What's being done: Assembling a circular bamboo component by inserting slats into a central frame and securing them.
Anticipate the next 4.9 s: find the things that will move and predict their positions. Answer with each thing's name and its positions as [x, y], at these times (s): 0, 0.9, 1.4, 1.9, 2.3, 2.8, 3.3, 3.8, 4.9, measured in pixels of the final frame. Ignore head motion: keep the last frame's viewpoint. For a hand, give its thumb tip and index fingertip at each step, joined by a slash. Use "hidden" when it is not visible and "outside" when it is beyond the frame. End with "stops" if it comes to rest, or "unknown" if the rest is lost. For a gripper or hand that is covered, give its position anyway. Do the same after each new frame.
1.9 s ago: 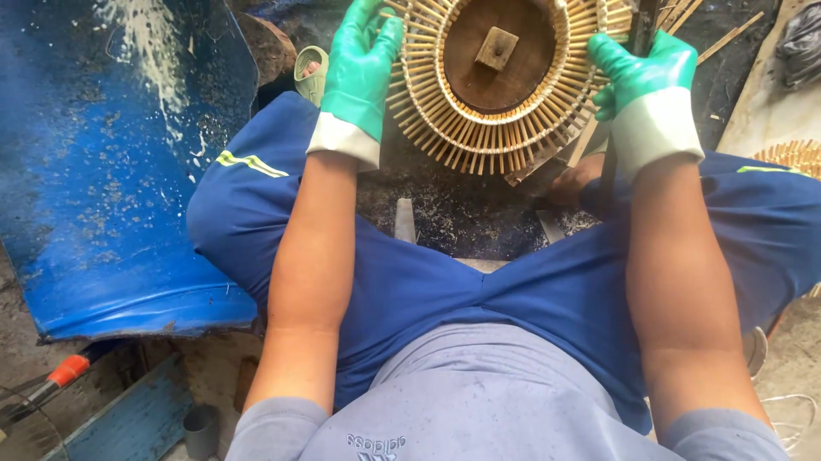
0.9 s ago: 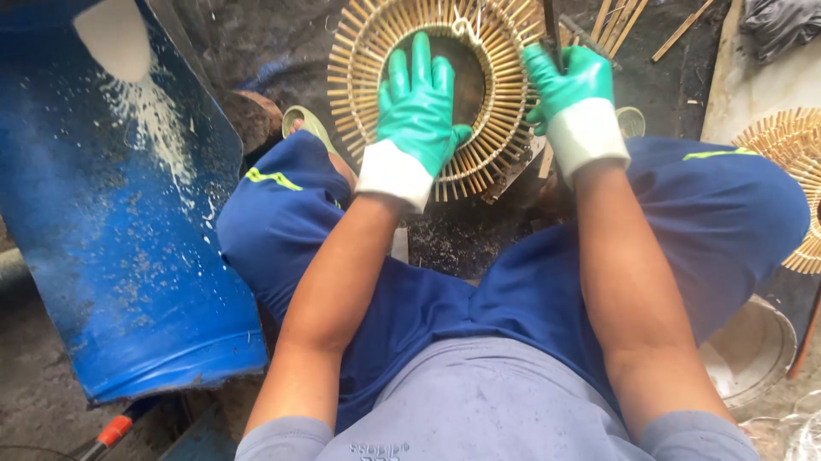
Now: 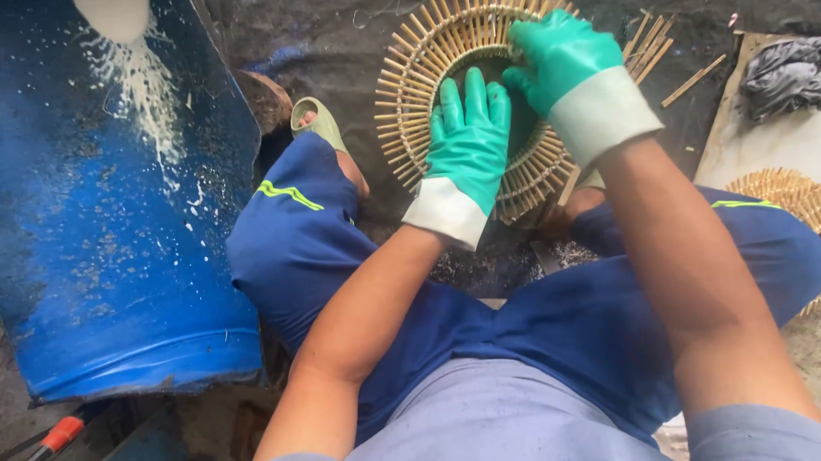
round spoked bamboo frame with wooden hub: [485, 108] [491, 108] [497, 106] [506, 112] [502, 115] [495, 123] [505, 134] stops
long dark metal blade: hidden hidden [586, 141] [565, 183] [728, 231] [743, 348] [625, 284] [612, 290] [612, 288]
left hand: [488, 127]/[490, 82] [507, 156]/[496, 82] [513, 161]/[505, 77] [509, 166]/[518, 77] [497, 156]/[522, 83] [496, 166]/[527, 91] [509, 176]/[512, 93] [518, 169]/[503, 91] [505, 181]/[507, 95]
right hand: [514, 72]/[526, 36] [533, 50]/[545, 47] [623, 123]/[621, 125] [596, 120]/[575, 119] [733, 166]/[727, 148] [699, 292]/[681, 272] [640, 263]/[634, 222] [617, 274]/[611, 238] [618, 270]/[612, 236]

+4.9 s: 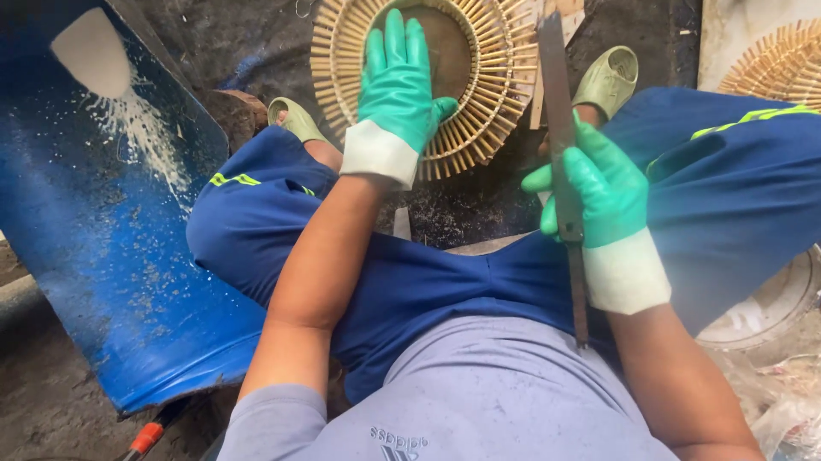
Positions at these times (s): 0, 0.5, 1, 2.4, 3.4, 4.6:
round spoked bamboo frame with wooden hub: [425, 61] [424, 70] [415, 65] [404, 59] [407, 54] [418, 50]
long dark metal blade: [566, 179] [554, 194] [538, 163] [569, 170] [557, 185] [562, 166]
left hand: [452, 113]/[416, 23] [436, 110]/[428, 27] [444, 107]/[407, 20] [420, 105]/[423, 20] [432, 102]/[435, 23] [436, 98]/[439, 26]
right hand: [568, 158]/[561, 127] [545, 155]/[531, 127] [529, 132]/[519, 101] [567, 138]/[555, 115] [553, 152]/[541, 129] [559, 140]/[547, 113]

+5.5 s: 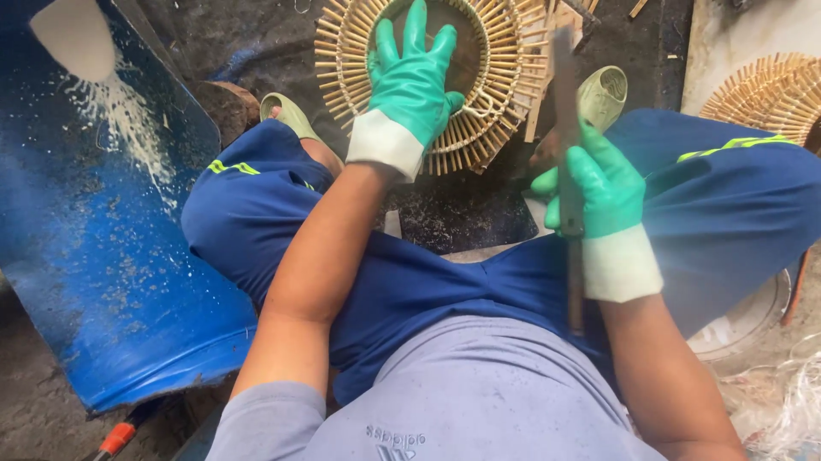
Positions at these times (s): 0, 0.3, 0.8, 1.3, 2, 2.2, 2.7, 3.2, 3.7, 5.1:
round spoked bamboo frame with wooden hub: [430, 54] [430, 48] [433, 55] [445, 57] [442, 51] [429, 54] [430, 47] [429, 47] [435, 38] [447, 46]
long dark metal blade: [570, 179] [566, 181] [565, 191] [576, 182] [583, 178] [706, 145] [648, 159] [662, 150] [651, 153] [670, 153]
left hand: [456, 101]/[450, 27] [455, 104]/[455, 29] [453, 106]/[459, 41] [459, 103]/[462, 23] [455, 93]/[450, 25] [441, 93]/[427, 19] [441, 91]/[439, 0] [434, 83]/[458, 20] [455, 82]/outside [461, 83]/outside
right hand: [568, 154]/[559, 130] [571, 152]/[559, 134] [571, 153]/[559, 142] [580, 148]/[567, 126] [590, 141]/[578, 111] [728, 96]/[688, 100] [559, 133]/[551, 111] [568, 122]/[562, 105] [572, 124]/[566, 102] [578, 126]/[571, 104]

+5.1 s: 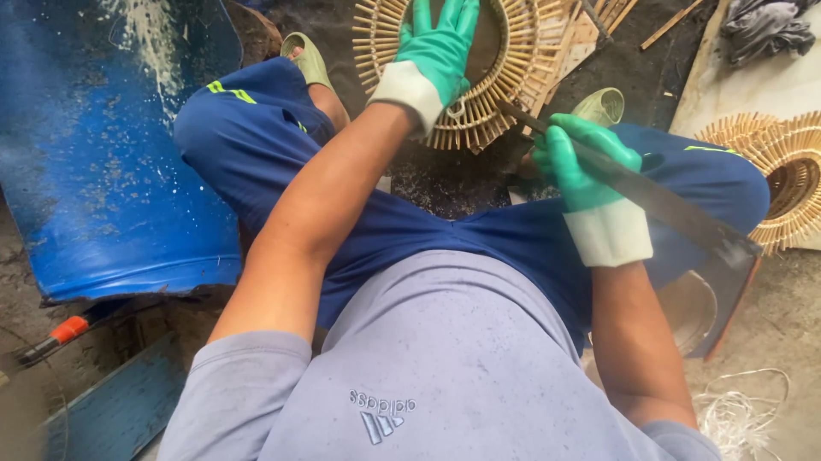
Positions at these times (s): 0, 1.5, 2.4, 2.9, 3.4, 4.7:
round spoked bamboo frame with wooden hub: [459, 38] [454, 48] [440, 51] [428, 34] [446, 45] [438, 28]
long dark metal blade: [626, 182] [604, 153] [541, 36] stops
left hand: [464, 78]/outside [413, 39]/outside [387, 73]/[376, 44] [396, 70]/[367, 42] [384, 72]/[377, 67] [432, 149]/[418, 71]
right hand: [556, 137]/[554, 118] [605, 134]/[624, 96] outside outside outside outside

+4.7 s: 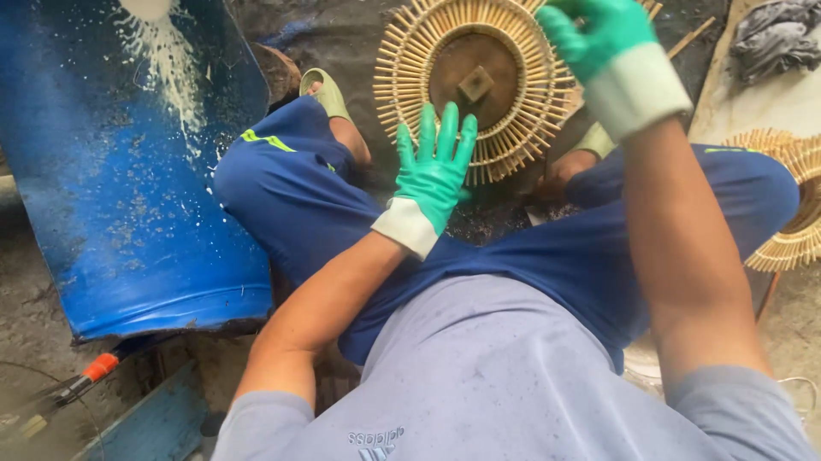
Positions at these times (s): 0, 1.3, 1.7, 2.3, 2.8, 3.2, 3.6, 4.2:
round spoked bamboo frame with wooden hub: [475, 77] [488, 69] [489, 74] [501, 75] [495, 81] [482, 78] [479, 76] [484, 72]
long dark metal blade: [568, 71] [568, 71] [568, 71] [568, 71] [586, 78] [693, 173] [611, 217] [598, 200]
left hand: [467, 187]/[456, 118] [412, 89]/[407, 74] [414, 97]/[408, 80] [517, 138]/[523, 35] [512, 138]/[524, 54] [511, 125]/[510, 25] [504, 120]/[515, 19] [477, 121]/[524, 35]
right hand: [542, 17]/[550, 17] [569, 65]/[572, 69] [570, 68]/[572, 68] [577, 94]/[595, 90] [575, 104]/[582, 92] [702, 164]/[732, 122] [627, 194]/[602, 180] [611, 184]/[593, 180]

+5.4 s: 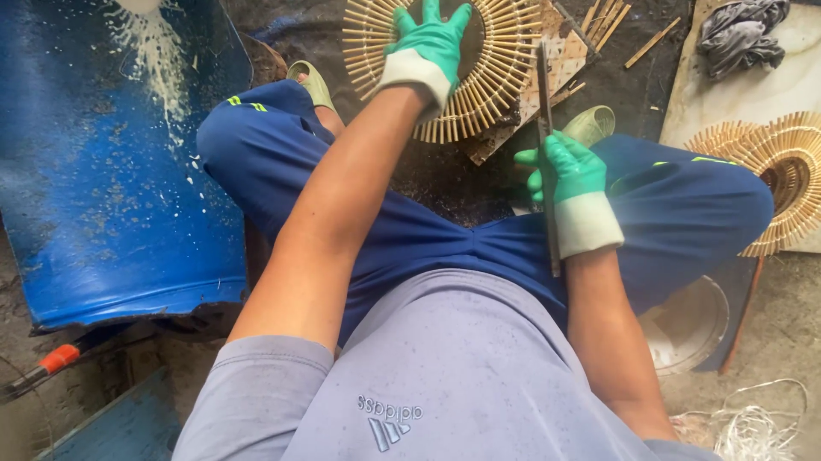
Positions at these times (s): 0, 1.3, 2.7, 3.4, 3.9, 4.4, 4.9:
round spoked bamboo frame with wooden hub: [441, 41] [446, 40] [451, 40] stops
left hand: [441, 79]/[467, 1] [456, 76]/outside [458, 69]/outside [456, 70]/[476, 18] [452, 56]/[475, 23] [453, 68]/[476, 35] [458, 54]/outside
right hand: [560, 140]/[550, 132] [557, 140]/[547, 134] [564, 134]/[547, 144] [552, 136]/[537, 148] [563, 133]/[542, 145] [553, 139]/[540, 140] [568, 136]/[557, 137]

